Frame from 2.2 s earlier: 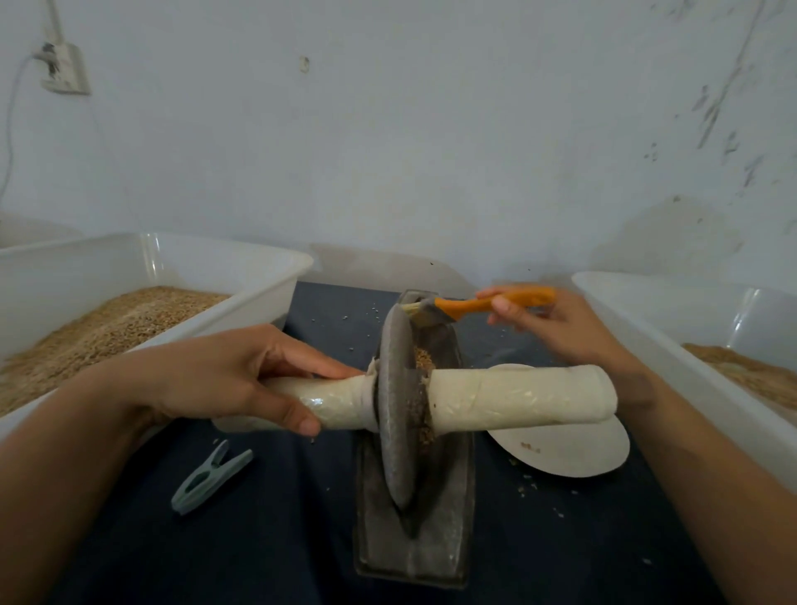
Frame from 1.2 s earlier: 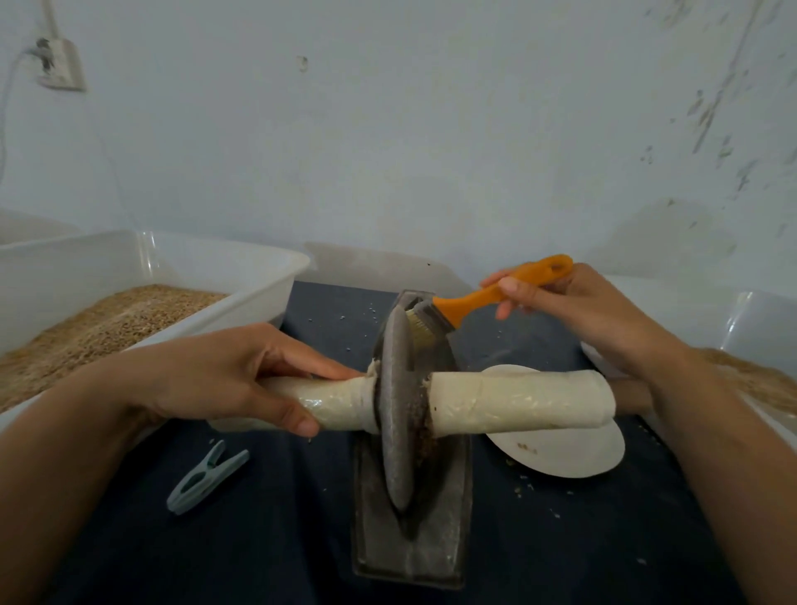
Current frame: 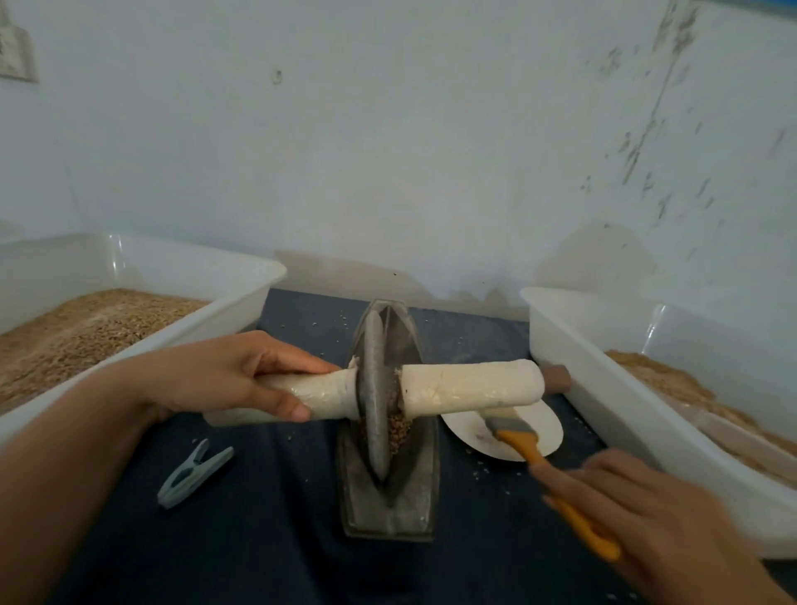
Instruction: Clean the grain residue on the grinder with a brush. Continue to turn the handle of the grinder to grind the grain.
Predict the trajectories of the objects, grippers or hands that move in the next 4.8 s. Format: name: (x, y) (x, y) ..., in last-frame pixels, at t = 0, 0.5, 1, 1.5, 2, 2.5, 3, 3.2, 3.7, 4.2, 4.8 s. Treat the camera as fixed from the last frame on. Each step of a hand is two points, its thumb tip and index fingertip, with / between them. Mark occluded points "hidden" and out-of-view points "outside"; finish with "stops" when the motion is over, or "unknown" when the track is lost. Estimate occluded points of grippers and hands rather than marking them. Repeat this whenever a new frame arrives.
grinding wheel with white-wrapped handles: (376, 392) (377, 392) (390, 372) (397, 388) (393, 363) (392, 357) (394, 382) (396, 355) (392, 378) (398, 384) (395, 371)
orange-handled brush: (545, 474) (515, 486) stops
left hand: (310, 424)/(356, 388) (313, 419)/(355, 383) (333, 378)/(349, 351) (329, 396)/(353, 375) (339, 371)/(355, 346) (334, 363)/(344, 329) (333, 382)/(352, 365) (337, 359)/(346, 319) (333, 380)/(341, 367) (333, 386)/(344, 375) (338, 374)/(351, 350)
right hand: (578, 508)/(553, 457) (535, 438)/(512, 400) (451, 385)/(446, 349) (453, 404)/(430, 364) (437, 371)/(427, 327) (441, 370)/(435, 329) (446, 390)/(427, 353) (442, 362)/(437, 317) (446, 383)/(425, 343) (449, 393)/(426, 355) (442, 380)/(428, 334)

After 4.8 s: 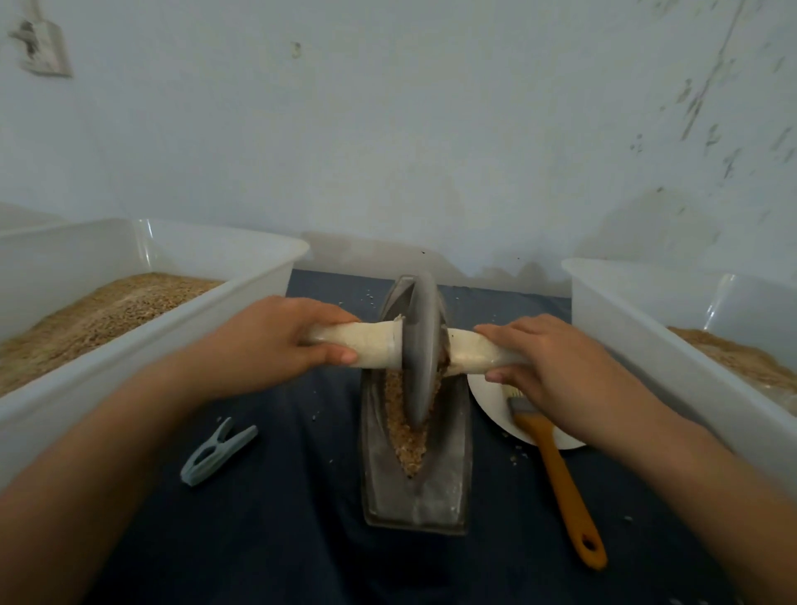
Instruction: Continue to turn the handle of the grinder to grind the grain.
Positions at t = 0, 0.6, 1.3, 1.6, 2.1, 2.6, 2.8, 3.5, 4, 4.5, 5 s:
grinding wheel with white-wrapped handles: (422, 348) (421, 334) (420, 338) (417, 363) (424, 352) (422, 334) (427, 357) (426, 357) (420, 335) (418, 346) (423, 364)
left hand: (360, 350)/(375, 326) (360, 336)/(367, 301) (359, 340)/(369, 308) (348, 364)/(360, 358) (358, 351)/(369, 337) (359, 340)/(364, 309) (363, 356)/(370, 346) (356, 361)/(371, 346) (357, 339)/(365, 297) (356, 344)/(365, 323) (347, 367)/(360, 365)
right hand: (474, 357)/(457, 308) (469, 338)/(460, 286) (471, 345)/(463, 292) (477, 368)/(454, 313) (475, 362)/(456, 306) (470, 338)/(461, 286) (480, 371)/(459, 317) (476, 368)/(457, 308) (468, 341)/(462, 285) (471, 349)/(458, 296) (486, 380)/(456, 332)

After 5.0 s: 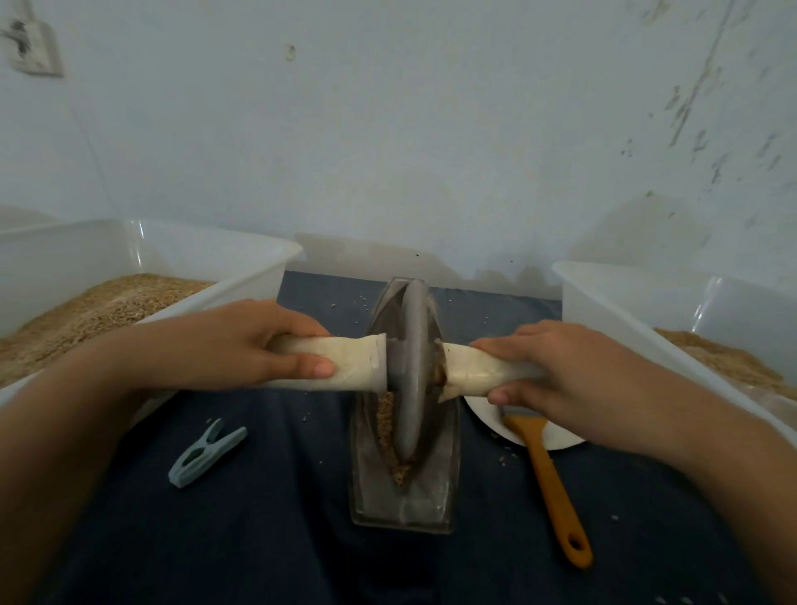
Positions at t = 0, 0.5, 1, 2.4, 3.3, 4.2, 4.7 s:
grinding wheel with white-wrapped handles: (412, 365) (415, 349) (414, 335) (414, 338) (405, 365) (408, 340) (404, 360)
left hand: (336, 368)/(350, 366) (348, 349)/(358, 329) (350, 335)/(359, 295) (350, 340)/(361, 300) (329, 371)/(341, 372) (343, 343)/(352, 316) (333, 368)/(352, 357)
right hand: (475, 381)/(446, 333) (463, 358)/(449, 303) (462, 340)/(454, 290) (460, 344)/(453, 297) (464, 370)/(444, 322) (458, 340)/(449, 289) (457, 363)/(439, 307)

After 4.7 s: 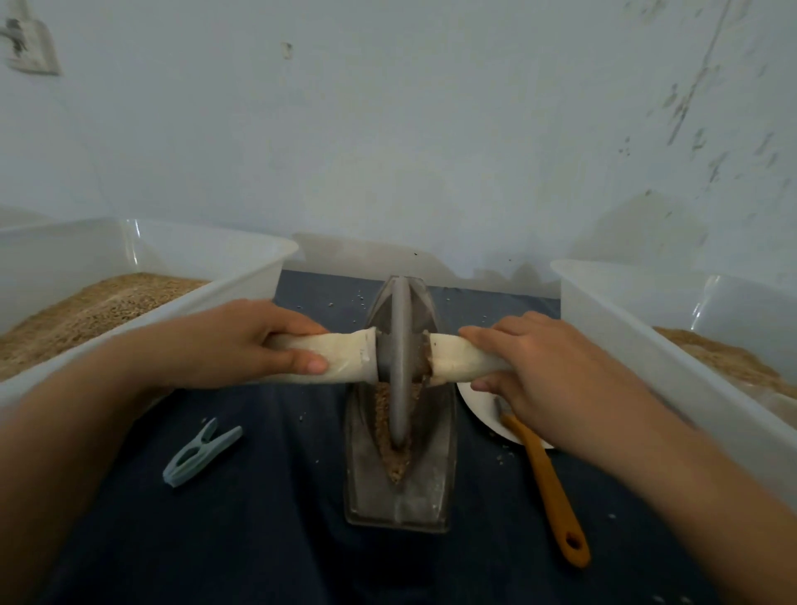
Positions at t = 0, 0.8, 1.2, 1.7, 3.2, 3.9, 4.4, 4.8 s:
grinding wheel with white-wrapped handles: (401, 358) (410, 337) (403, 362) (409, 354) (404, 355) (404, 348) (410, 361) (407, 332)
left hand: (329, 366)/(349, 355) (342, 338)/(351, 302) (326, 370)/(347, 362) (339, 362)/(357, 345) (337, 358)/(342, 351) (338, 353)/(344, 339) (330, 372)/(350, 362) (345, 337)/(353, 300)
right hand: (455, 361)/(437, 305) (454, 343)/(447, 290) (456, 369)/(440, 316) (452, 364)/(438, 304) (449, 360)/(434, 302) (452, 355)/(439, 299) (455, 372)/(437, 312) (448, 340)/(444, 286)

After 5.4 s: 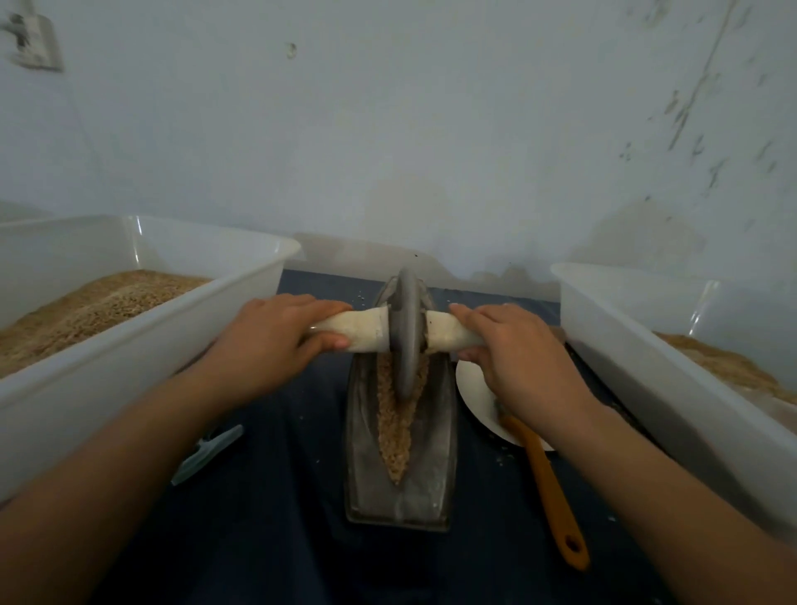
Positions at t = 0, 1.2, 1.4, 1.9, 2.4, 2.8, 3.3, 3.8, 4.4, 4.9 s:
grinding wheel with white-wrapped handles: (406, 332) (403, 344) (408, 332) (407, 345) (410, 364) (410, 333) (407, 335) (408, 365) (415, 366) (413, 344)
left hand: (343, 337)/(353, 302) (342, 346)/(348, 332) (345, 338)/(352, 302) (345, 350)/(348, 336) (326, 370)/(343, 367) (346, 342)/(352, 308) (345, 341)/(347, 321) (322, 370)/(338, 371) (333, 367)/(349, 361) (349, 350)/(355, 323)
right hand: (447, 333)/(442, 280) (448, 347)/(435, 291) (448, 341)/(443, 286) (451, 352)/(438, 296) (462, 381)/(436, 322) (451, 344)/(443, 290) (449, 342)/(440, 288) (464, 381)/(436, 320) (466, 384)/(440, 326) (457, 363)/(446, 306)

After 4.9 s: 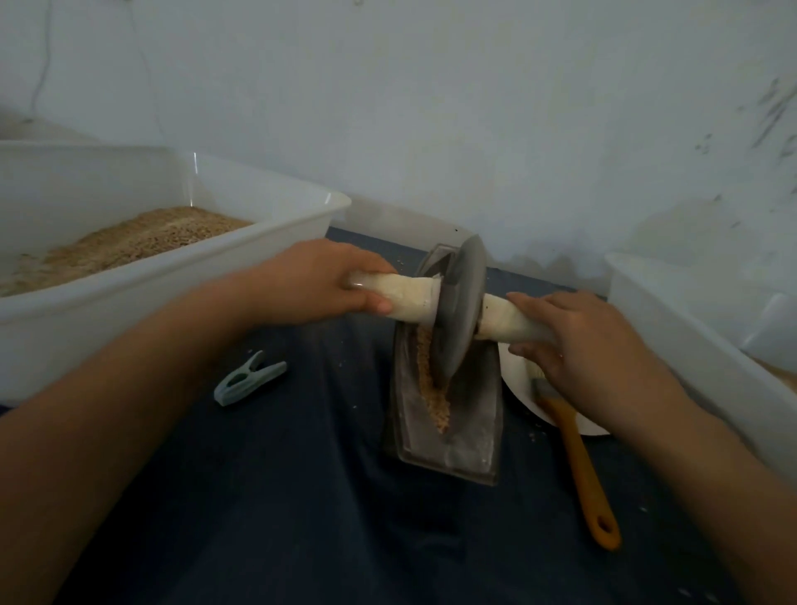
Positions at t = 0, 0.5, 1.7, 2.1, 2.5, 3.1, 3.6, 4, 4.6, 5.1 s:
grinding wheel with white-wrapped handles: (461, 308) (458, 296) (457, 314) (463, 316) (453, 300) (461, 310) (473, 329) (457, 302) (459, 296) (462, 307)
left hand: (398, 303)/(404, 279) (393, 294)/(402, 261) (394, 301)/(391, 301) (399, 304)/(402, 295) (389, 294)/(384, 285) (391, 310)/(401, 279) (401, 324)/(423, 300) (391, 304)/(406, 268) (392, 297)/(407, 255) (394, 309)/(409, 277)
right hand: (502, 333)/(499, 274) (502, 315)/(504, 260) (506, 332)/(493, 275) (508, 338)/(495, 281) (502, 317)/(502, 262) (506, 330)/(496, 275) (515, 361)/(499, 317) (496, 320)/(496, 265) (498, 310)/(498, 255) (500, 323)/(493, 269)

